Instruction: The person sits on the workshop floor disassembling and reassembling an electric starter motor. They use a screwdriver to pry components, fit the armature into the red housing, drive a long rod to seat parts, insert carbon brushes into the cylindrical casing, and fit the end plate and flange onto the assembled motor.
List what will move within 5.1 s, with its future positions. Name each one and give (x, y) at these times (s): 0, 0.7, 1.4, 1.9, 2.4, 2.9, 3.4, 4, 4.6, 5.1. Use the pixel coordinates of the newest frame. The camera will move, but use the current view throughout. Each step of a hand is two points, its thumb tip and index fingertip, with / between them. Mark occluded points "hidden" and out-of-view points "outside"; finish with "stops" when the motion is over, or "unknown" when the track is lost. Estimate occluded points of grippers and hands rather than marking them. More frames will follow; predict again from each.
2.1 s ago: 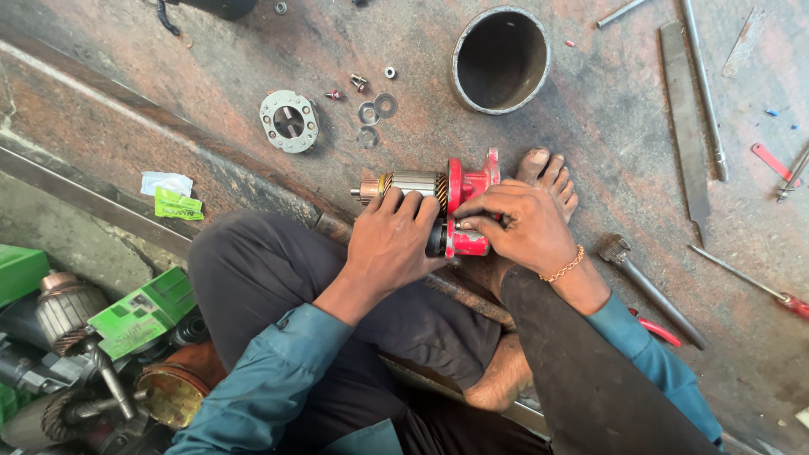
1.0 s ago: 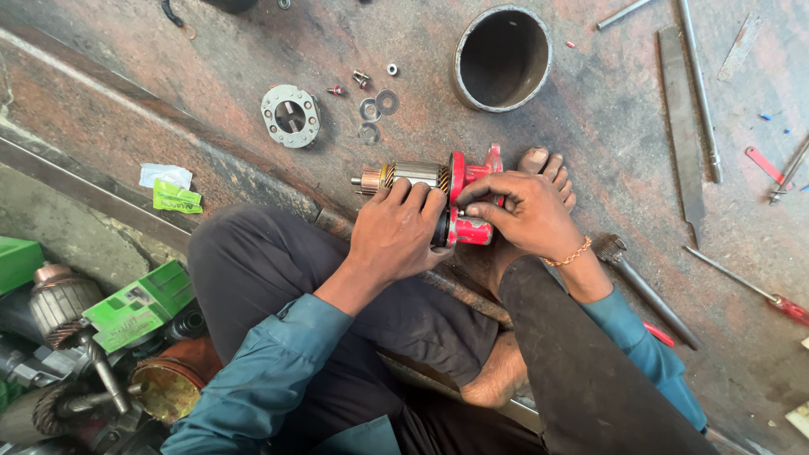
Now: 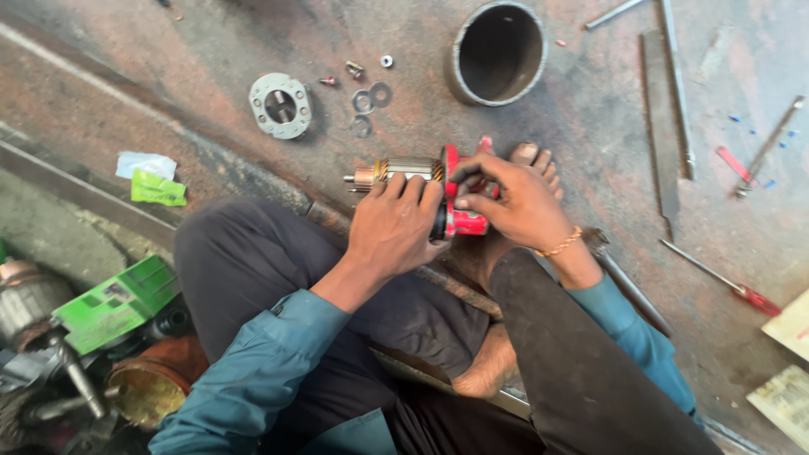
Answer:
steel T-handle socket wrench: (678, 78) (697, 83) outside (577, 182) (571, 183) (573, 184) (580, 179) (581, 187) (584, 186) (580, 181)
left hand: (444, 242)/(429, 197) (448, 232)/(422, 188) (449, 234)/(426, 188) (450, 234)/(427, 188) (450, 234)/(430, 185) (451, 235)/(431, 186) (453, 236)/(431, 188) (452, 236)/(456, 180) (464, 233)/(448, 173) (460, 233)/(450, 183)
right hand: (463, 206)/(459, 179) (673, 59)/(693, 38) outside (629, 179)/(638, 168) (622, 181)/(630, 161) (613, 185)/(622, 169) (600, 186)/(622, 167) (590, 185)/(605, 169) (587, 186)/(598, 176) (583, 184)/(595, 167)

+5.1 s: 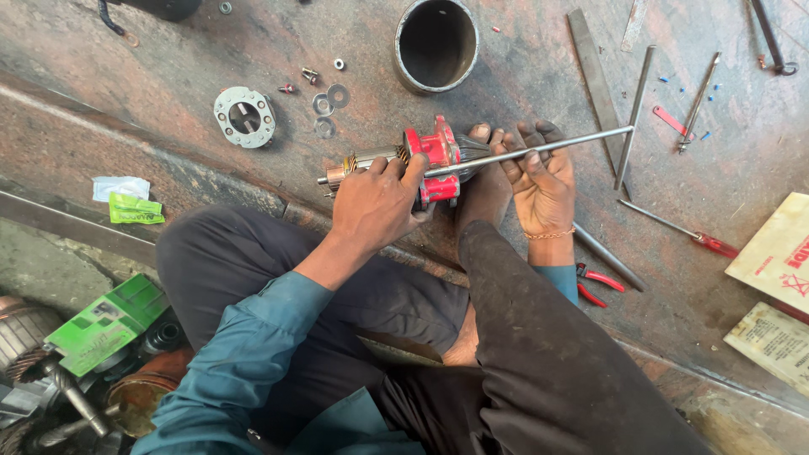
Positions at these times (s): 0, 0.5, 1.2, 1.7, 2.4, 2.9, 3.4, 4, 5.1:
starter motor assembly with red housing and armature: (426, 164) (427, 166) (428, 165) (429, 162) (429, 153) (440, 144) (426, 149) (426, 131) (406, 143)
steel T-handle socket wrench: (528, 150) (529, 153) (530, 152) (535, 141) (574, 71) outside stops
small steel bolt: (311, 73) (311, 73) (311, 73) (311, 73) (311, 73) (311, 73) (367, 78) (475, 87) (456, 180)
left hand: (429, 213)/(411, 168) (429, 213)/(413, 162) (432, 210)/(414, 159) (438, 202)/(415, 146) (418, 196)/(409, 129) (445, 193)/(420, 142) (451, 195)/(426, 136) (443, 176)/(408, 122) (399, 180)/(389, 121)
right hand: (533, 154)/(542, 137) (531, 155)/(539, 142) (527, 145)/(529, 140) (529, 138)/(533, 135) (561, 121)/(576, 116) (485, 68)/(492, 60) (333, 71)/(306, 62) (489, 93)/(489, 67) (462, 188)/(447, 169)

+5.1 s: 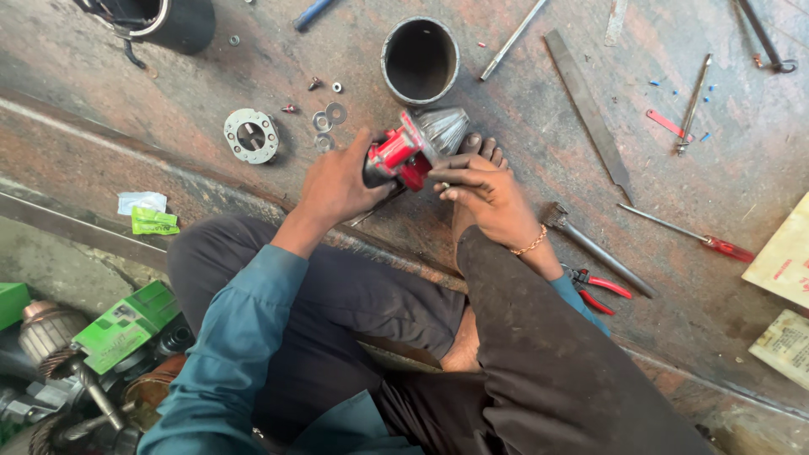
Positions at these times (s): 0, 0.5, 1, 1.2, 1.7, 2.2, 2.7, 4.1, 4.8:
starter motor assembly with red housing and armature: (397, 154) (400, 150) (404, 145) (405, 143) (407, 143) (409, 143) (410, 143) (421, 132) (436, 135)
small steel bolt: (441, 187) (422, 173) (418, 167) (417, 165) (413, 160) hidden hidden hidden hidden
left hand: (392, 190)/(380, 134) (395, 188)/(384, 129) (402, 183)/(386, 131) (402, 183)/(386, 135) (402, 182)/(388, 133) (406, 184)/(390, 132) (410, 185)/(389, 133) (418, 168)/(396, 125) (436, 173)/(414, 123)
right hand: (450, 195)/(434, 177) (434, 178)/(429, 165) (424, 169)/(411, 162) (430, 163)/(413, 160) (424, 159)/(427, 150) (425, 162)/(430, 161) (421, 158)/(437, 144) (435, 147)/(458, 115) (458, 148)/(469, 111)

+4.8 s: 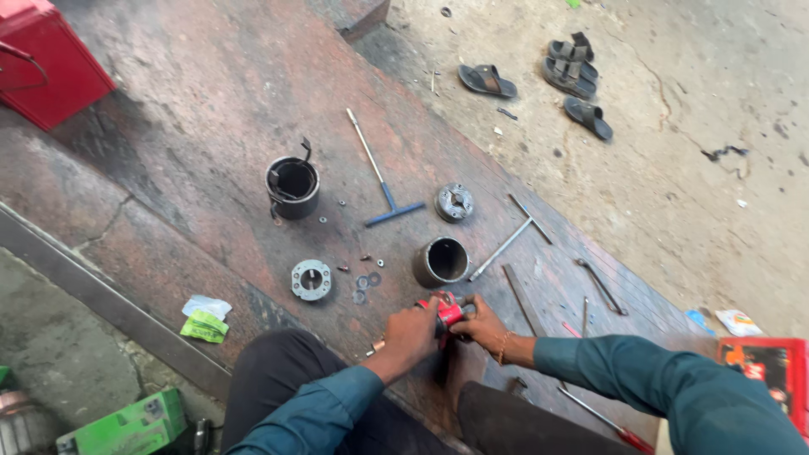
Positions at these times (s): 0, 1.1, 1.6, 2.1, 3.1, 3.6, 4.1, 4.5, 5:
steel T-handle socket wrench: (501, 249) (501, 249) (501, 249) (501, 249) (501, 249) (501, 249) (508, 249) (546, 284) (515, 303)
left hand: (443, 341)/(432, 303) (433, 336)/(424, 300) (431, 337)/(422, 301) (432, 337)/(422, 300) (431, 337)/(422, 300) (434, 337)/(424, 304) (432, 344)/(424, 305) (431, 346)/(422, 307) (428, 344)/(416, 308)
right hand: (453, 328)/(459, 305) (446, 322)/(457, 301) (443, 322)/(452, 304) (444, 322)/(455, 306) (443, 324)/(458, 313) (498, 257)/(499, 256) (493, 243)/(496, 251) (545, 284)/(543, 269) (524, 298)/(528, 292)

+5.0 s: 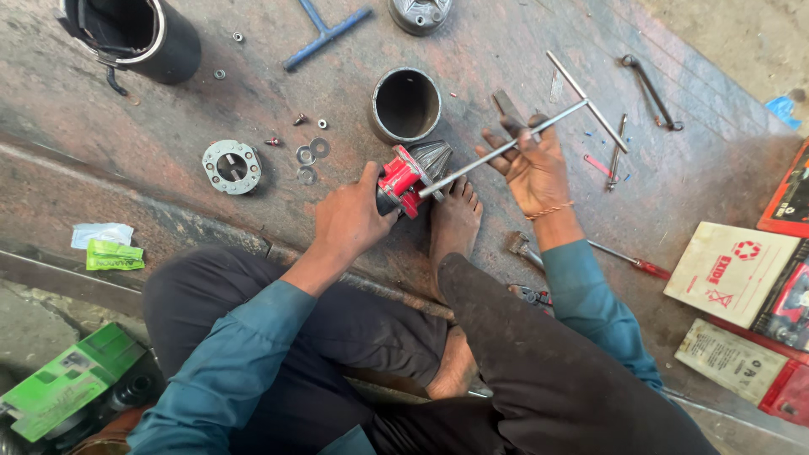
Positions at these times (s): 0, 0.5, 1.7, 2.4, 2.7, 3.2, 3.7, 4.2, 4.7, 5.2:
steel T-handle socket wrench: (504, 148) (486, 151) (501, 141) (489, 140) (488, 144) (486, 145) (491, 154) (485, 157) stops
right hand: (523, 133)/(530, 123) (504, 135)/(509, 119) (519, 128)/(524, 93) (506, 131)/(510, 82) (505, 134)/(500, 96) (500, 132)/(500, 125) (508, 145)/(508, 130) (503, 146)/(502, 134) (501, 140)/(499, 134) (501, 149)/(501, 139)

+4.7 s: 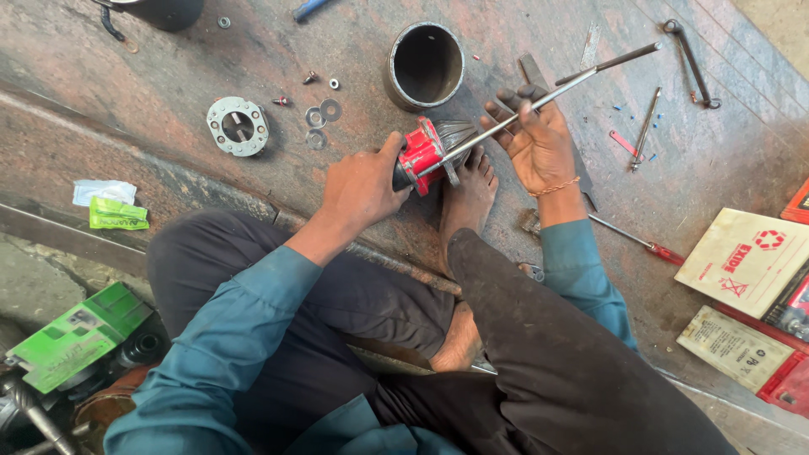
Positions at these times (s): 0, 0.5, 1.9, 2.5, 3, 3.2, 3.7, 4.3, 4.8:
steel T-handle socket wrench: (507, 123) (509, 125) (510, 128) (509, 127) (512, 131) (513, 131) (531, 119) (549, 137) (514, 133)
right hand: (525, 107)/(523, 100) (525, 116)/(526, 106) (512, 110)/(518, 106) (513, 122)/(509, 111) (514, 126)/(516, 116) (509, 125)/(517, 117) (539, 116)/(541, 98) (563, 129)/(579, 103) (522, 128)/(539, 102)

